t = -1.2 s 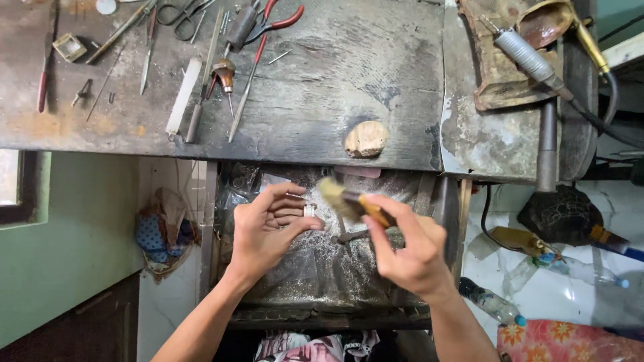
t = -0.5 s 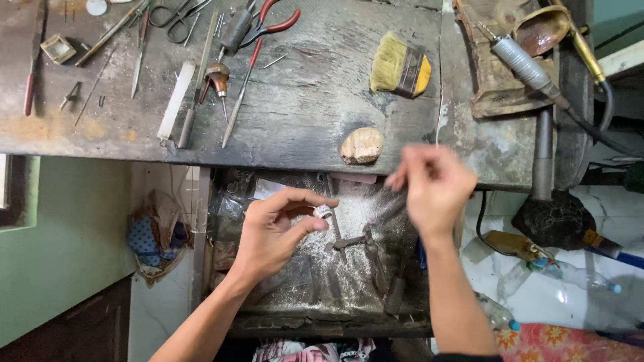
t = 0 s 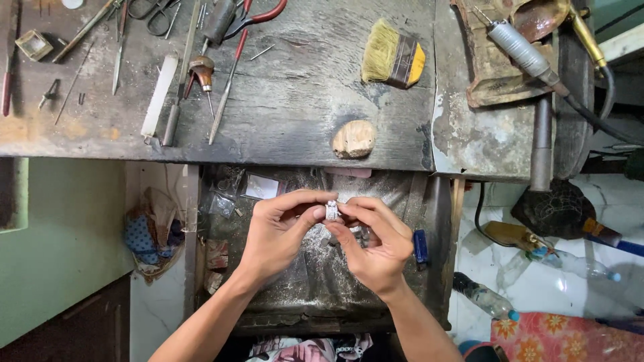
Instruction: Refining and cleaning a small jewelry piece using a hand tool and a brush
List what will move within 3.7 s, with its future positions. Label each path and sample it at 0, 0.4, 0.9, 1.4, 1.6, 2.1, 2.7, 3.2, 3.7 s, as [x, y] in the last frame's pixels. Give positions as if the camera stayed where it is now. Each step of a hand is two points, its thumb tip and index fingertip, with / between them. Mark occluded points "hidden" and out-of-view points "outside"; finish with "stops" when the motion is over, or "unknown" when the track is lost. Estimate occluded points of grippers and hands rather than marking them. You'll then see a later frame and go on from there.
small silver ring: [331, 210] [337, 211] [325, 206] [292, 193] [290, 183] [343, 150] [380, 121] [376, 126] [376, 126]
hand tool with dark cylindrical handle: [218, 23] [218, 23] [218, 23] [286, 45] [316, 54] [398, 80] [422, 126] [418, 127] [409, 131]
left hand: [326, 208]/[332, 195] [333, 221]/[337, 196] [319, 215]/[321, 181] [289, 198]/[295, 200] [286, 189]/[291, 189] [332, 149]/[338, 152] [377, 118]/[387, 118] [371, 124]/[379, 122] [371, 125]/[377, 125]
right hand: [332, 222]/[341, 208] [337, 218]/[344, 206] [381, 177]/[378, 175] [195, 24]/outside [202, 3]/[216, 11] [387, 97]/[390, 55] [411, 134]/[410, 113] [401, 132]/[393, 123] [393, 137]/[390, 122]

